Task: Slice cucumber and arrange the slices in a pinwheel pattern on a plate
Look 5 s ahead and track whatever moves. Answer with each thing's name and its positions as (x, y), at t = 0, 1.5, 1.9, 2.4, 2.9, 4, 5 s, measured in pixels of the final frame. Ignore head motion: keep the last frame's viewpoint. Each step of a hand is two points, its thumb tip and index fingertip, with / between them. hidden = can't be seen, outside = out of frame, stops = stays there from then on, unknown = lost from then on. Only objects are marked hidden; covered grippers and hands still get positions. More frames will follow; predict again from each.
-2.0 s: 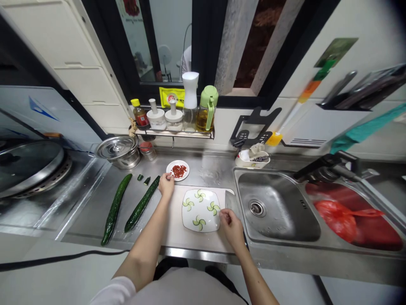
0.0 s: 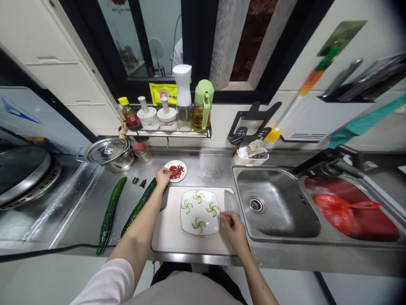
small red chili piece: (170, 173) (196, 199) (204, 192) (199, 196) stops
left hand: (170, 173)/(170, 171) (197, 202)/(195, 198) (188, 193)/(186, 188) (192, 194)/(191, 193) (196, 195)/(194, 193) (197, 195)/(194, 193) (173, 178)/(173, 177)
right hand: (223, 216)/(223, 216) (198, 201)/(198, 201) (205, 192)/(204, 192) (201, 195)/(200, 197) (201, 195)/(200, 197) (202, 195)/(201, 196) (210, 206)/(209, 209)

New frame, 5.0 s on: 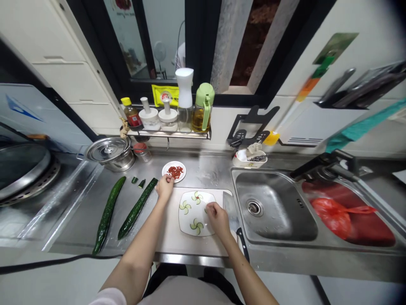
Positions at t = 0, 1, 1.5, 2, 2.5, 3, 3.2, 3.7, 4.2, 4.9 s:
small red chili piece: hidden (175, 172) (192, 187) (198, 212) (202, 224) (209, 218) (213, 210) stops
left hand: (172, 178)/(172, 178) (177, 173)/(176, 173) (193, 187)/(191, 187) (196, 212)/(195, 211) (201, 223)/(200, 223) (205, 222)/(204, 218) (204, 212)/(205, 210) (206, 208)/(208, 207) stops
right hand: (209, 206)/(207, 210) (211, 210)/(210, 212) (206, 197)/(205, 198) (200, 213)/(200, 215) (204, 224)/(204, 227) (212, 218)/(212, 220) (214, 209)/(214, 213) stops

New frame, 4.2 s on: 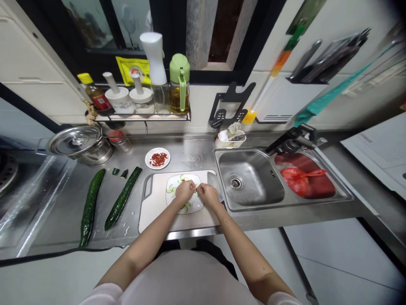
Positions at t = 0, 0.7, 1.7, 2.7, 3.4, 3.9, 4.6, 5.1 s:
small red chili piece: hidden hidden hidden hidden hidden (161, 157) (184, 202) (182, 208)
left hand: (194, 188)/(195, 188) (194, 189)/(195, 188) (188, 185)/(189, 184) (157, 178)/(157, 178) (160, 161)/(161, 159) (161, 159)/(162, 160) (181, 201)/(183, 203) (179, 210)/(181, 210)
right hand: (199, 189)/(199, 191) (200, 190)/(199, 190) (199, 188)/(200, 189) (198, 193)/(198, 196) (203, 194)/(203, 195) (204, 194)/(203, 195) (188, 202)/(187, 203) (185, 210)/(184, 211)

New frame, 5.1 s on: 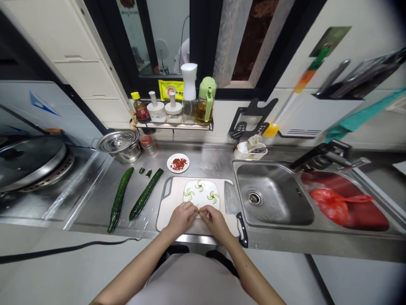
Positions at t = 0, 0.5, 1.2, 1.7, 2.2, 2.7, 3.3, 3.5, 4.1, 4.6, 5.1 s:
left hand: (196, 212)/(198, 213) (197, 212)/(198, 213) (194, 206)/(195, 206) (197, 208)/(197, 208) (197, 207)/(197, 208) (197, 207)/(197, 208) (197, 207)/(197, 207) (196, 206)/(197, 206) (187, 198)/(187, 198) (178, 177)/(178, 177) (178, 164)/(178, 163)
right hand: (201, 213)/(200, 214) (202, 211)/(201, 214) (202, 208)/(202, 211) (203, 208)/(202, 212) (203, 208)/(203, 210) (204, 207)/(203, 209) (202, 207)/(202, 209) (203, 205)/(203, 207) (216, 202)/(215, 205) (217, 199)/(217, 201) (221, 197)/(221, 200)

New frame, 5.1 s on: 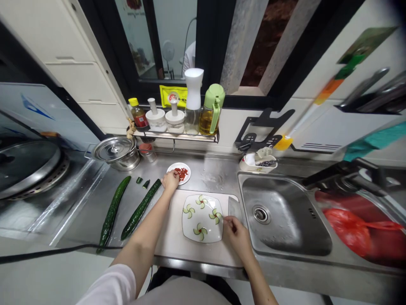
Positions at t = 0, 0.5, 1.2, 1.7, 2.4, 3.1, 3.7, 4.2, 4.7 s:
small red chili piece: hidden (180, 173) (183, 179) (198, 230) (194, 247) (188, 219) stops
left hand: (177, 175)/(178, 174) (180, 173)/(181, 173) (183, 179)/(184, 179) (194, 225)/(196, 227) (190, 232)/(192, 235) (182, 207)/(183, 206) (186, 208)/(185, 206) stops
right hand: (225, 220)/(224, 222) (225, 219)/(223, 221) (221, 218)/(220, 219) (203, 228)/(200, 226) (196, 234)/(196, 237) (191, 210)/(191, 212) stops

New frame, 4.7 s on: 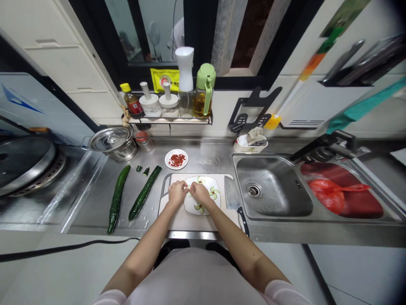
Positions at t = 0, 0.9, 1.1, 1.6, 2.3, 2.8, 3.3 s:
left hand: (187, 188)/(186, 187) (177, 194)/(176, 194) (179, 198)/(177, 196) (185, 203)/(184, 198) (184, 206)/(182, 199) (184, 208)/(180, 198) (182, 206)/(179, 196)
right hand: (192, 189)/(191, 190) (223, 192)/(221, 193) (225, 200)/(224, 200) (221, 206)/(220, 201) (222, 207)/(224, 204) (223, 206)/(227, 204) (222, 204)/(224, 200)

